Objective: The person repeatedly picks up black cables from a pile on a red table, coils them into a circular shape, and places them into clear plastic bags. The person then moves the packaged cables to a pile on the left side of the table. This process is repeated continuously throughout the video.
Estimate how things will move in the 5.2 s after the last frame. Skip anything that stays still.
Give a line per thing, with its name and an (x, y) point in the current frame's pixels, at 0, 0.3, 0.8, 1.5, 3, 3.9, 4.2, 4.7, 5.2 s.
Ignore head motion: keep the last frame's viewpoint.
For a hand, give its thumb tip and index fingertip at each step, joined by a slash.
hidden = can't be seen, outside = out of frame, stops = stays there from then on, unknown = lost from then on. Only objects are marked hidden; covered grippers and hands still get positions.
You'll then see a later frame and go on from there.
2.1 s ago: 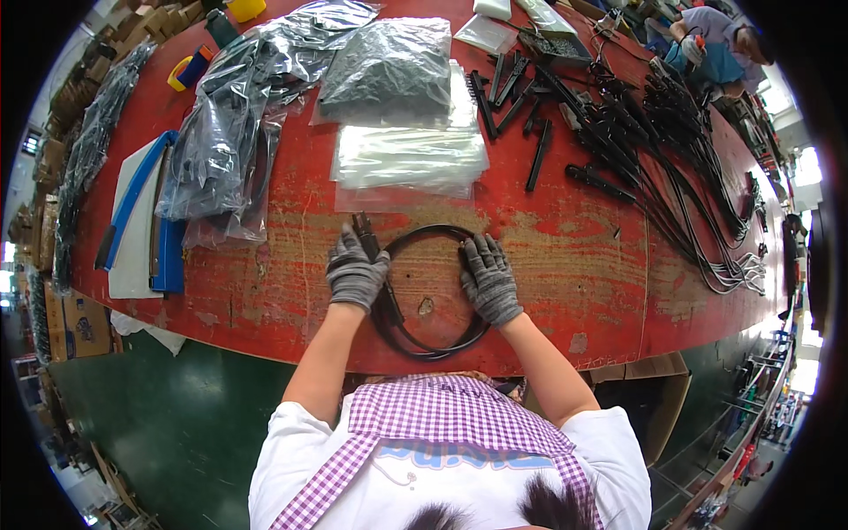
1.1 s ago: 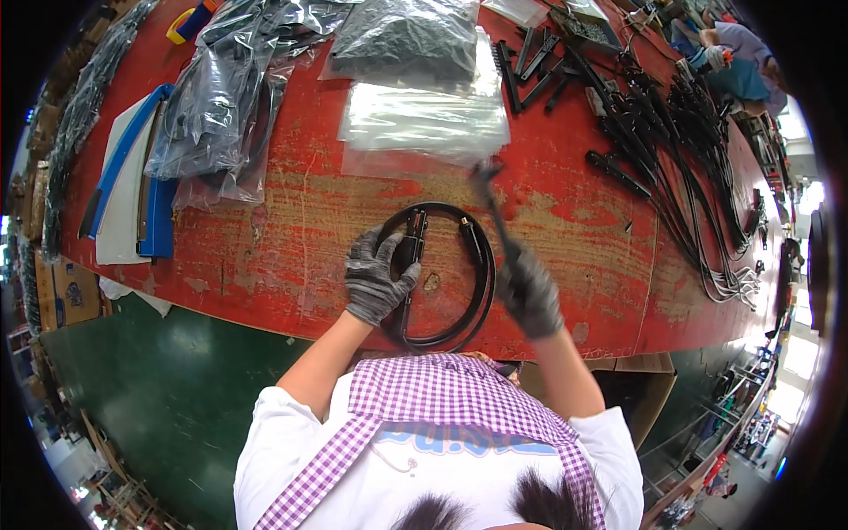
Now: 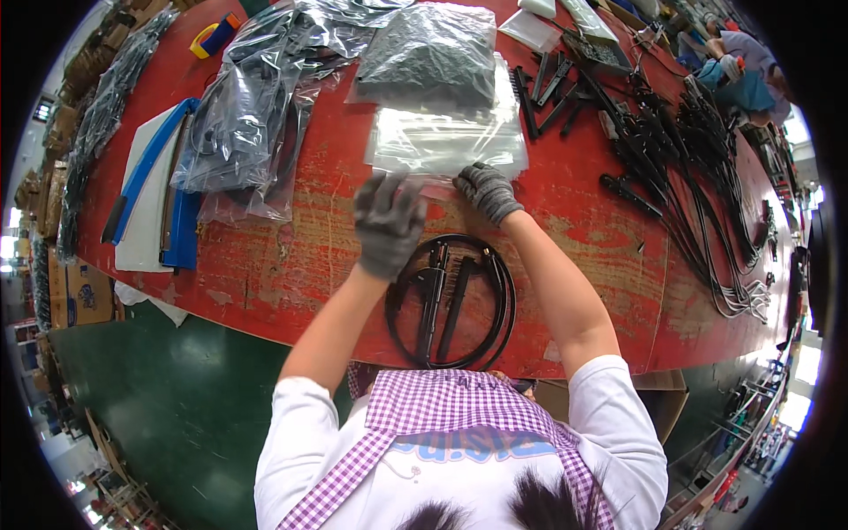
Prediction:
black cable with electrode holder: (445, 302) (445, 302) (445, 302) (424, 307) hidden hidden hidden hidden hidden
black wire brush hammer: (454, 305) (454, 305) (454, 305) (428, 315) hidden hidden hidden hidden hidden
clear plastic bag: (444, 148) (443, 153) (452, 159) (426, 291) outside stops
black cable with electrode holder: (659, 217) (659, 217) (659, 217) (659, 217) (668, 224) (638, 302) (593, 229) (540, 334) (518, 279)
left hand: (415, 214)/(413, 198) (414, 172)/(417, 165) (409, 179)/(408, 166) (389, 380)/(398, 355) (460, 308)/(464, 302) (463, 260)/(454, 270) (226, 156)/(241, 172) (298, 188)/(329, 226) (491, 198)/(483, 209)
right hand: (459, 182)/(465, 178) (466, 175)/(471, 165) (509, 191)/(510, 175) (484, 374)/(473, 354) (603, 203)/(614, 188) (529, 292)/(540, 265) (601, 301)/(609, 301) (573, 253)/(584, 247) (484, 269)/(514, 240)

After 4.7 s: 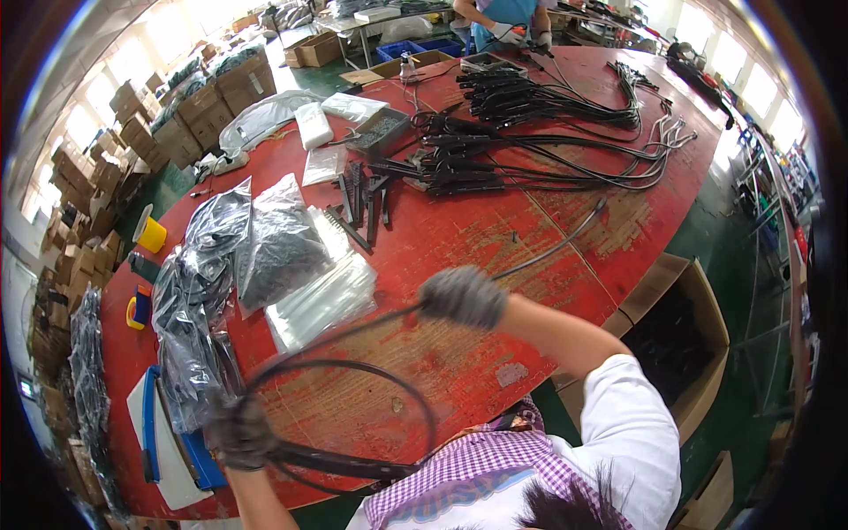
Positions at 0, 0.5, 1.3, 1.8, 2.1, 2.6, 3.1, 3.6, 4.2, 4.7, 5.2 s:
black cable with electrode holder: (338, 404) (296, 392) (366, 384) (376, 385) (371, 395) (368, 393) (370, 397) (376, 407) (372, 400) (372, 410) (372, 410)
black wire brush hammer: (348, 231) (348, 231) (348, 231) (348, 231) (348, 231) (353, 231) (384, 385) (380, 404) stops
left hand: (225, 397)/(247, 408) (311, 341)/(326, 345) (426, 407)/(405, 390) (391, 372)/(364, 345) (383, 401)/(351, 385) (385, 398)/(354, 384) (383, 399)/(353, 384) (395, 408)/(365, 393) (385, 406)/(361, 392) (349, 348)/(351, 346) (323, 321)/(326, 325)
right hand: (427, 313)/(438, 298) (342, 381)/(348, 351) (413, 348)/(404, 321) (416, 348)/(398, 330) (403, 339)/(399, 321) (369, 252)/(375, 245) (414, 415)/(430, 406) (343, 303)/(342, 295) (338, 308)/(340, 300) (314, 286)/(325, 280) (333, 318)/(328, 297)

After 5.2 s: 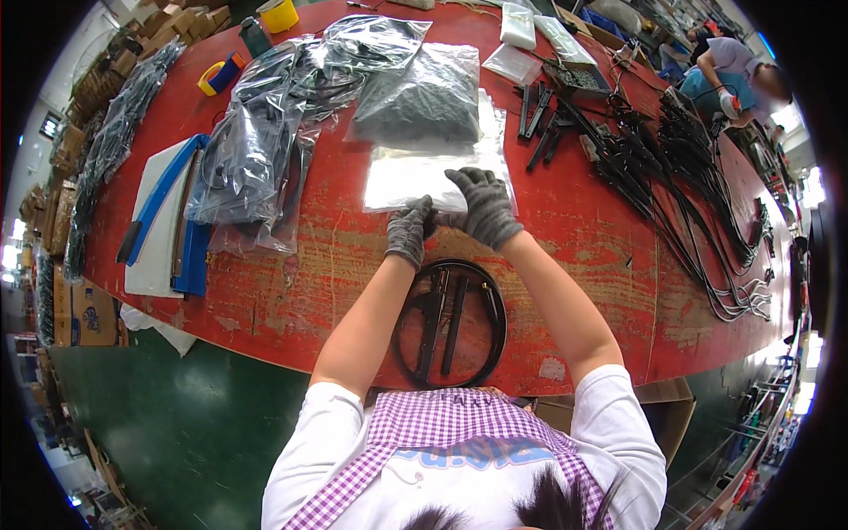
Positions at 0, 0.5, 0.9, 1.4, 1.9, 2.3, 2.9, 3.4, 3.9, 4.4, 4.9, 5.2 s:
black cable with electrode holder: (445, 325) (445, 325) (445, 325) (445, 325) (445, 325) (430, 330) (416, 351) (342, 52) hidden hidden hidden hidden
black wire brush hammer: (453, 325) (453, 325) (453, 325) (453, 325) (453, 325) (435, 334) (413, 394) hidden hidden hidden hidden hidden
clear plastic bag: (435, 185) (430, 193) (440, 191) (444, 190) (463, 281) (420, 319) (424, 307) (368, 45) stops
black cable with electrode holder: hidden hidden hidden hidden hidden hidden hidden hidden (659, 223) (657, 238) (636, 309) (596, 328)
left hand: (428, 197)/(427, 202) (425, 219)/(429, 236) (444, 200)/(444, 191) (391, 195)/(388, 183) (387, 326)/(395, 310) (377, 387)/(382, 374) (304, 265)/(314, 260) (331, 185)/(325, 184) (471, 334)/(472, 328) (465, 330)/(466, 325) (514, 283)/(515, 278) (548, 307)/(539, 331)
right hand: (447, 202)/(456, 180) (471, 183)/(475, 186) (467, 182)/(471, 180) (498, 200)/(497, 180) (484, 381)/(484, 343) (487, 393)/(474, 386) (534, 260)/(516, 253) (427, 243)/(429, 238) (604, 216)/(613, 207) (633, 226)/(655, 219) (586, 305)/(598, 298) (492, 349)/(502, 333)

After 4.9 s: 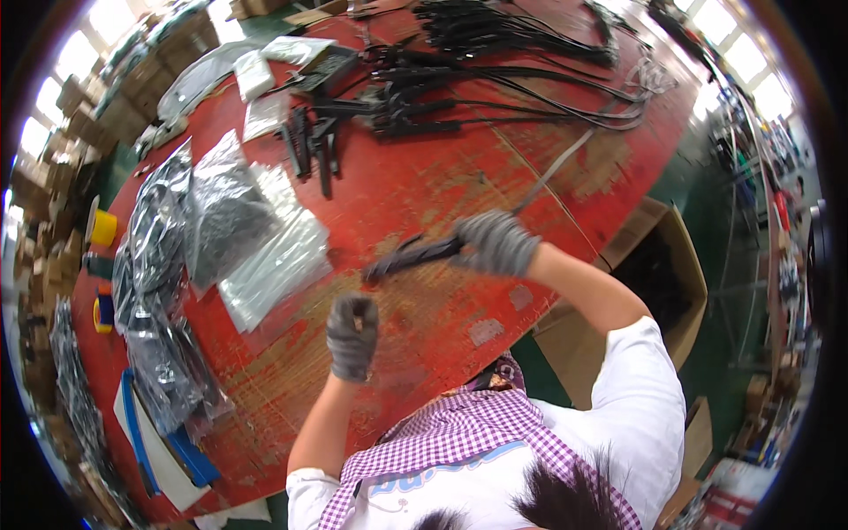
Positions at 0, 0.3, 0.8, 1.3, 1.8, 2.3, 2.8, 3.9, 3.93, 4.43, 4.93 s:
black cable with electrode holder: (497, 228) (452, 293) (327, 278) (333, 391) (253, 396) (298, 342) (345, 356) (358, 362) (358, 366) (366, 376) (364, 374)
black wire brush hammer: (323, 170) (323, 170) (323, 170) (323, 170) (323, 170) (323, 170) (323, 170) (323, 170) (323, 170) (323, 170) (316, 218)
left hand: (373, 306)/(371, 301) (411, 302)/(428, 324) (181, 398)/(191, 399) (268, 384)/(293, 401) (210, 393)/(224, 386) (289, 312)/(309, 303) (413, 384)/(396, 375) (326, 376)/(312, 355) (326, 381)/(313, 361) (335, 390)/(323, 375) (335, 392)/(324, 377)
right hand: (454, 263)/(463, 244) (386, 381)/(378, 365) (503, 222)/(517, 219) (325, 373)/(333, 339) (392, 334)/(406, 319) (330, 243)/(326, 280) (381, 318)/(370, 286) (384, 331)/(367, 313) (384, 337)/(367, 318) (350, 224)/(359, 203) (339, 251)/(332, 222)

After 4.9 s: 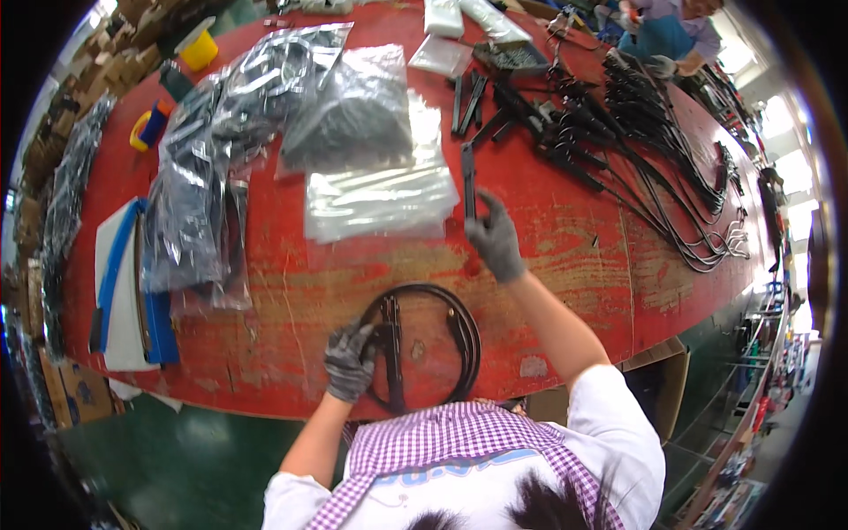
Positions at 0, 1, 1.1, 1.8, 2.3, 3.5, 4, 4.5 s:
black cable with electrode holder: (415, 347) (415, 350) (415, 350) (415, 350) (415, 350) (407, 355) (409, 434) (235, 89)
black wire brush hammer: (469, 183) (429, 354) (429, 354) (429, 354) (429, 354) (417, 362) hidden hidden
clear plastic bag: hidden (389, 197) (389, 198) (384, 199) (399, 208) (403, 343) (417, 323) (256, 84)
left hand: (370, 347)/(370, 328) (371, 313)/(366, 303) (375, 303)/(371, 294) (346, 239)/(350, 230) (342, 250)/(349, 227) (382, 435)/(380, 427) (267, 393)/(271, 384) (157, 162)/(152, 160)
right hand: (469, 226)/(475, 196) (394, 240)/(400, 233) (395, 237)/(401, 231) (408, 219)/(415, 214) (455, 235)/(445, 211) (481, 416)/(467, 405) (545, 334)/(518, 326) (339, 136)/(334, 123)

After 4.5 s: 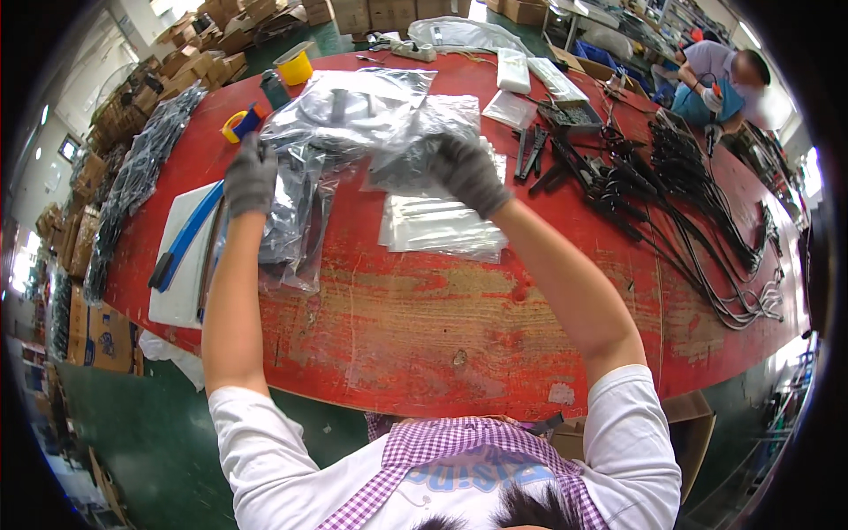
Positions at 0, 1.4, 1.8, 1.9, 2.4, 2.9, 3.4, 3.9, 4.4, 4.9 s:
clear plastic bag: (351, 109) (370, 102) stops
black cable with electrode holder: hidden (596, 318) (540, 270) (529, 260) (418, 314) (466, 280) (471, 330) (461, 336) (459, 354) (464, 352)
black wire brush hammer: hidden hidden hidden hidden (552, 179) (552, 179) (552, 179) (552, 179) (552, 179) (564, 196)
left hand: (274, 145)/(268, 142) (553, 341)/(551, 349) (338, 238)/(335, 241) (292, 214)/(300, 229) (331, 232)/(328, 275) (472, 246)/(469, 275) (500, 395)/(481, 386) (434, 328)/(405, 293) (449, 349)/(435, 314) (451, 349)/(437, 313)
right hand: (432, 159)/(428, 149) (495, 346)/(493, 323) (624, 322)/(633, 325) (603, 335)/(612, 338) (587, 296)/(591, 294) (474, 273)/(505, 265) (525, 291)/(515, 302) (502, 314)/(502, 294) (509, 289)/(515, 268) (561, 207)/(560, 203)

